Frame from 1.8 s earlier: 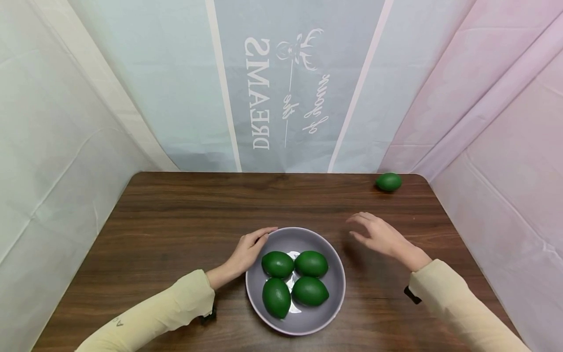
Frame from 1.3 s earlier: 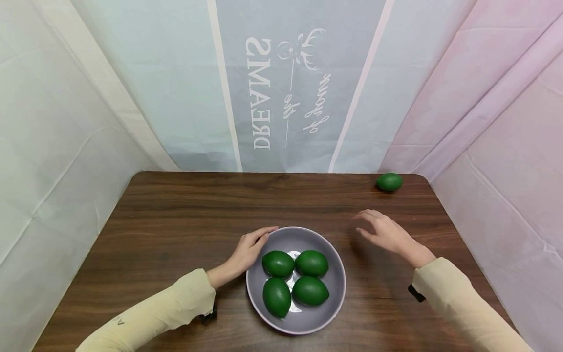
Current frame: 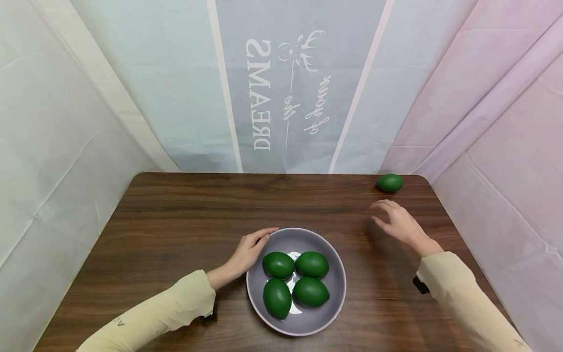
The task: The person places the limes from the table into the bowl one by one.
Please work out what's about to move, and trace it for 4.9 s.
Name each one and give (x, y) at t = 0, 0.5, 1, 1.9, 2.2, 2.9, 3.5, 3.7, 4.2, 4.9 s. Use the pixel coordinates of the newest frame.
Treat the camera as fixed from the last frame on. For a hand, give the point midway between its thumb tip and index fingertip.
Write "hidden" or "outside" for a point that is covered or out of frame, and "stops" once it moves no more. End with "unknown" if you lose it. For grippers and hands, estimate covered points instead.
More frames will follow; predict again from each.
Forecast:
right hand: (379, 214) (387, 206) (391, 201) (396, 192) (397, 188) (397, 182) stops

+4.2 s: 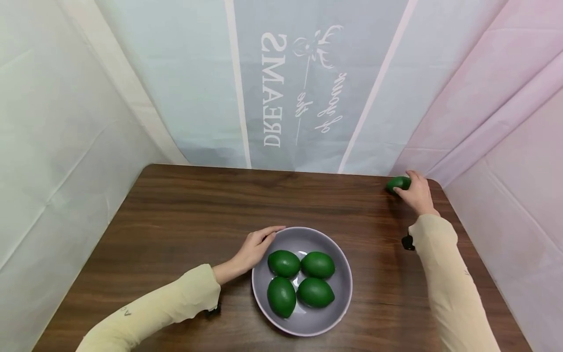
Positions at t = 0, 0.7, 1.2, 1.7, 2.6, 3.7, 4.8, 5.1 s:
right hand: (409, 179) (406, 182) (406, 185) (399, 188) (407, 186) (406, 183) (403, 185) (402, 187)

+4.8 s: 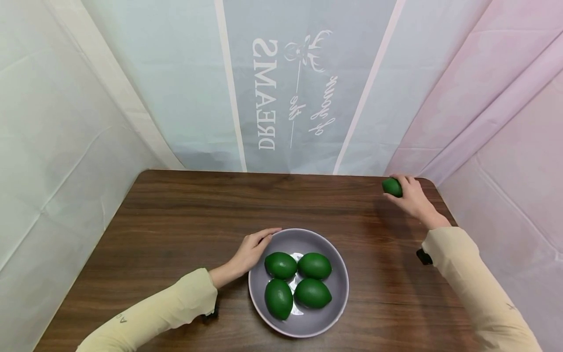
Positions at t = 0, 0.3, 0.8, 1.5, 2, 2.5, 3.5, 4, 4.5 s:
green lime: (393, 187) (392, 188) (389, 190) (385, 193) (381, 193) (377, 195) (367, 201) (361, 204) (354, 206)
right hand: (396, 185) (395, 187) (391, 188) (386, 190) (382, 191) (378, 193) (366, 201) (360, 204) (352, 207)

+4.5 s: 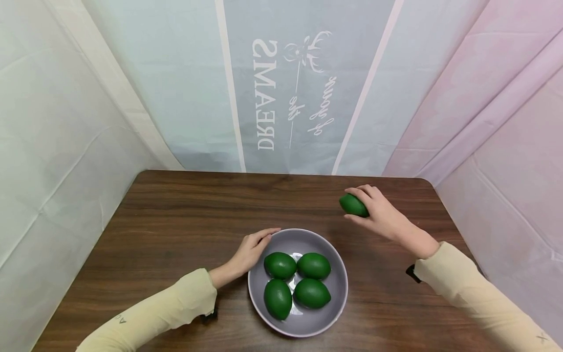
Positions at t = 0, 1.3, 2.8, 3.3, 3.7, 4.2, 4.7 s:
green lime: (354, 205) (333, 214) (309, 224) (304, 231) (301, 237) (299, 242) hidden
right hand: (352, 206) (329, 215) (307, 223) (301, 232) (298, 239) (295, 244) unknown

